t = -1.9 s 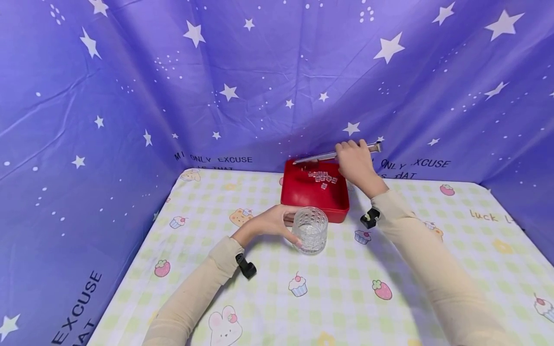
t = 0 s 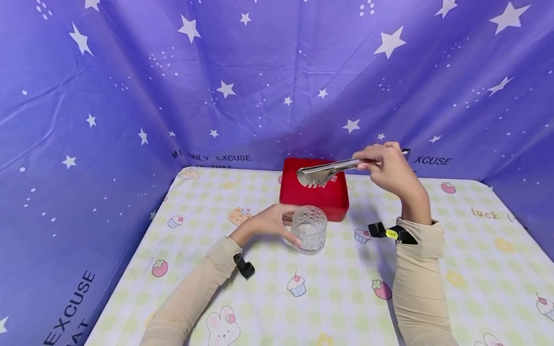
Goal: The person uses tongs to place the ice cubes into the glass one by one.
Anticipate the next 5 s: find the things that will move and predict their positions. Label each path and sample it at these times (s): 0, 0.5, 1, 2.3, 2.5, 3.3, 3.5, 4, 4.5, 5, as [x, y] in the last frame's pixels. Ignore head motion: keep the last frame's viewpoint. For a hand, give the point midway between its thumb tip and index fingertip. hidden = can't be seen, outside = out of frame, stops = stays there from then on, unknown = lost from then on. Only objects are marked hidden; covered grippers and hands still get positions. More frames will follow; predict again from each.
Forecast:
metal tongs: [350, 164] [348, 177] [348, 179] [346, 180] [346, 180] [345, 175] [347, 170] [351, 159] [344, 161] [339, 157]
small clear ice cube: [313, 185] [313, 203] [314, 206] [312, 210] [312, 211] hidden hidden hidden hidden hidden
right hand: [363, 162] [360, 174] [358, 178] [355, 181] [355, 181] [356, 175] [358, 170] [362, 160] [357, 161] [351, 156]

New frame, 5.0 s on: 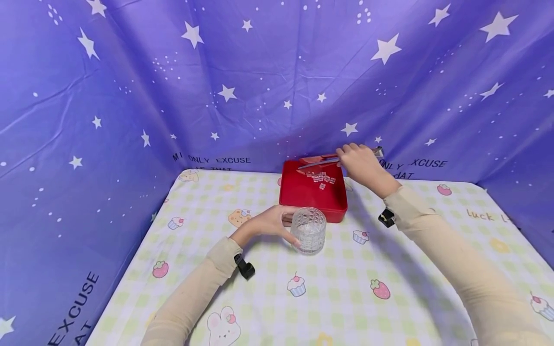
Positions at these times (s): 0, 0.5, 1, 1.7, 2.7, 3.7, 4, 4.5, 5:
metal tongs: [338, 160] [332, 159] [331, 158] [328, 161] [328, 164] [329, 159] [335, 156] [348, 149] [353, 145]
small clear ice cube: hidden hidden hidden hidden [305, 182] [303, 176] [305, 170] [314, 156] [316, 152]
right hand: [349, 159] [343, 157] [340, 157] [339, 162] [340, 166] [340, 160] [349, 157] [360, 148] [367, 144]

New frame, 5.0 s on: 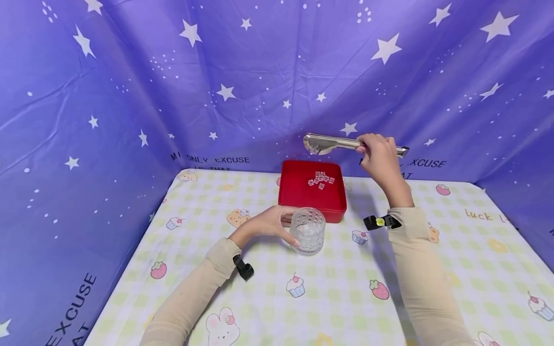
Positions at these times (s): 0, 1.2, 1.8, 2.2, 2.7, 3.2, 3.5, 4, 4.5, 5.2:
metal tongs: [352, 145] [352, 164] [348, 176] [344, 182] [343, 184] [342, 185] [342, 185] [342, 185] [345, 171] [342, 157]
small clear ice cube: [315, 152] [311, 180] [310, 198] [308, 206] [310, 209] [309, 210] [309, 210] hidden hidden hidden
right hand: [366, 144] [366, 163] [358, 175] [353, 181] [353, 184] [353, 186] [353, 185] [352, 184] [354, 168] [353, 156]

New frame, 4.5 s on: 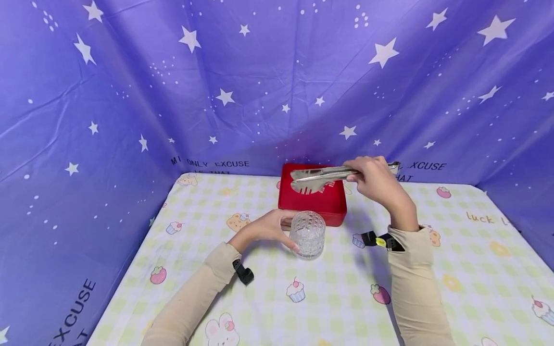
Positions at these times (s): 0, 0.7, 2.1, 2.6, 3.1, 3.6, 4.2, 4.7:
metal tongs: [344, 174] [341, 160] [334, 166] [333, 170] [335, 172] [333, 171] [334, 169] [340, 162]
small clear ice cube: hidden hidden hidden [308, 188] [309, 189] [309, 188] [307, 185] [309, 171]
right hand: [353, 171] [352, 159] [346, 168] [345, 171] [347, 174] [345, 173] [347, 173] [354, 165]

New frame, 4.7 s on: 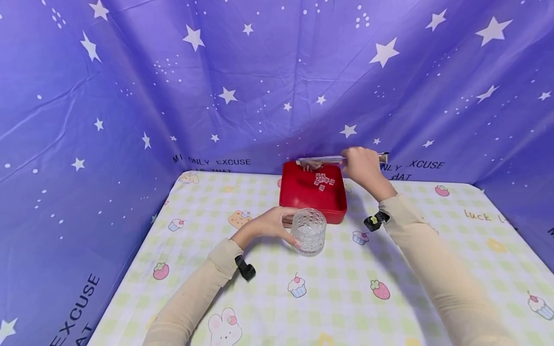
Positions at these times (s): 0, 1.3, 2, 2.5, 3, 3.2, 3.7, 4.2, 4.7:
metal tongs: [341, 161] [352, 160] [352, 172] [347, 181] stops
small clear ice cube: [310, 169] [316, 175] [314, 191] [311, 205] [310, 208] [310, 208] [310, 209] [310, 210] hidden
right hand: [354, 163] [364, 159] [363, 170] [357, 180] stops

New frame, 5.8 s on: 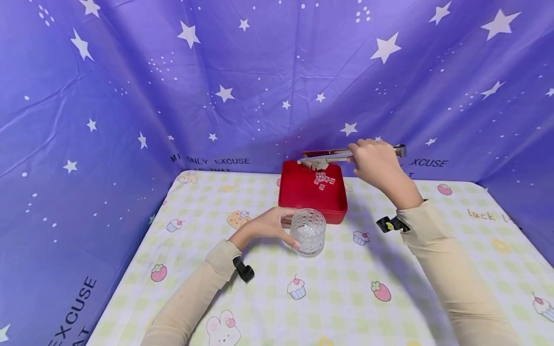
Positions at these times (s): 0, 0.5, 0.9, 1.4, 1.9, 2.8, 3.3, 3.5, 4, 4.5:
metal tongs: [349, 155] [344, 157] [343, 158] [340, 162] [338, 162] [335, 164] stops
right hand: [362, 157] [361, 156] [356, 158] [351, 162] [349, 162] [347, 163] [350, 163] [348, 163] stops

